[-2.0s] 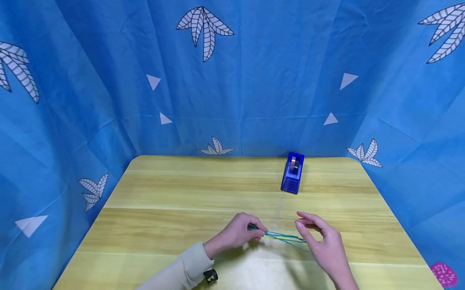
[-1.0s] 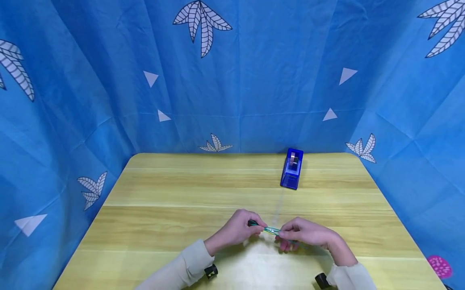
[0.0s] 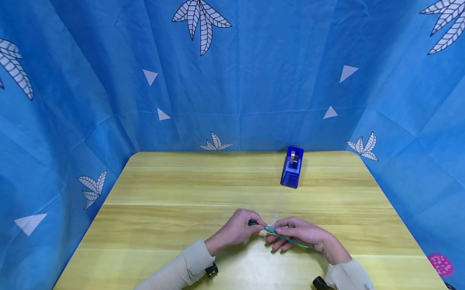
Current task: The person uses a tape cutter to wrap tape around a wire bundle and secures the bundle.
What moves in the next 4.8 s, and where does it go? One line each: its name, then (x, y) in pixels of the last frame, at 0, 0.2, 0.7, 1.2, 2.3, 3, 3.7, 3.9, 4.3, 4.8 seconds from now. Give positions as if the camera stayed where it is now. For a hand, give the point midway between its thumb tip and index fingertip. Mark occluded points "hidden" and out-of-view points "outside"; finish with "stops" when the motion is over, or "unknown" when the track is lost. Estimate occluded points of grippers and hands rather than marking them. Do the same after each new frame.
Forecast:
green and yellow wire bundle: (277, 233) (277, 233) (277, 233) (276, 232) (276, 229) (273, 227) (273, 225) (274, 225) (274, 223) (277, 222)
right hand: (273, 232) (274, 229) (275, 228) (278, 225) (274, 223) (275, 227) (275, 225) (275, 225) (275, 220) (278, 221)

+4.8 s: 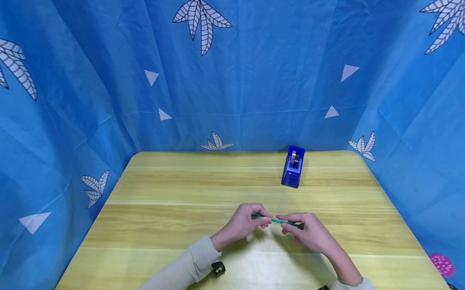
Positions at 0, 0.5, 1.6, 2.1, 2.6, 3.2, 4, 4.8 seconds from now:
left hand: (272, 220) (271, 219) (272, 216) (271, 218) (270, 215) (271, 214) (271, 211) (271, 209)
right hand: (279, 220) (290, 221) (289, 223) (288, 224) (289, 221) stops

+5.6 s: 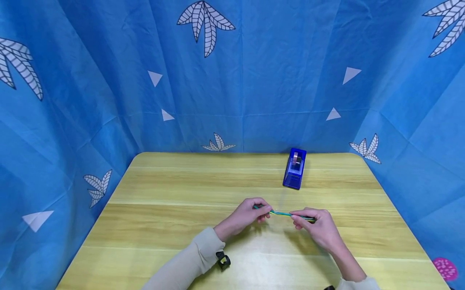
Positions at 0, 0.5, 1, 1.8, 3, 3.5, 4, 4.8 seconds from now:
left hand: (273, 209) (271, 209) (271, 206) (271, 201) (272, 204) (272, 201) (271, 200) (272, 196)
right hand: (292, 215) (291, 214) (289, 214) (289, 212) (287, 212) (290, 210) (291, 203) (290, 208)

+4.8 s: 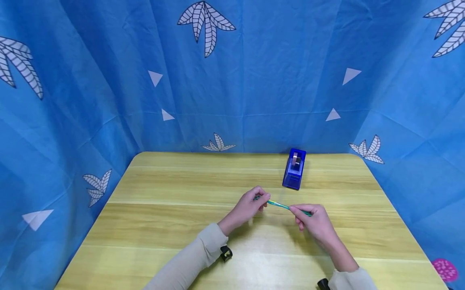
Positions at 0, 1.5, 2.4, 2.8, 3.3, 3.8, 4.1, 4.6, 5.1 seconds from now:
right hand: (290, 208) (290, 206) (295, 198) (292, 203) (294, 202) (294, 200) (298, 194) (294, 202) (294, 199)

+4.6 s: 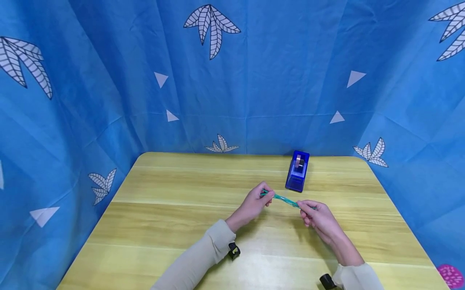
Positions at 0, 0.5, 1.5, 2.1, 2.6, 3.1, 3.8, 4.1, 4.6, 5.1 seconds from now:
left hand: (275, 194) (274, 192) (276, 192) (273, 187) (275, 186) (275, 185) (275, 185) (277, 185) (278, 186) (274, 182)
right hand: (296, 204) (297, 201) (296, 202) (297, 200) (301, 196) (297, 201) (296, 198) stops

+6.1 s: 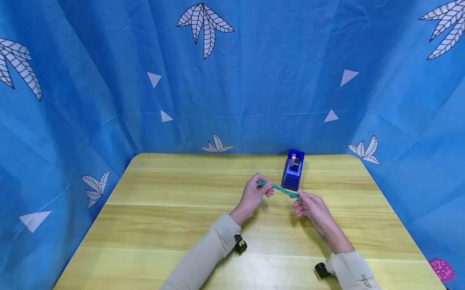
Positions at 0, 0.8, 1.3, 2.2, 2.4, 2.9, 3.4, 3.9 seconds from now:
right hand: (295, 193) (298, 194) (306, 189) (302, 190) (303, 188) (303, 190) (305, 187) (301, 190)

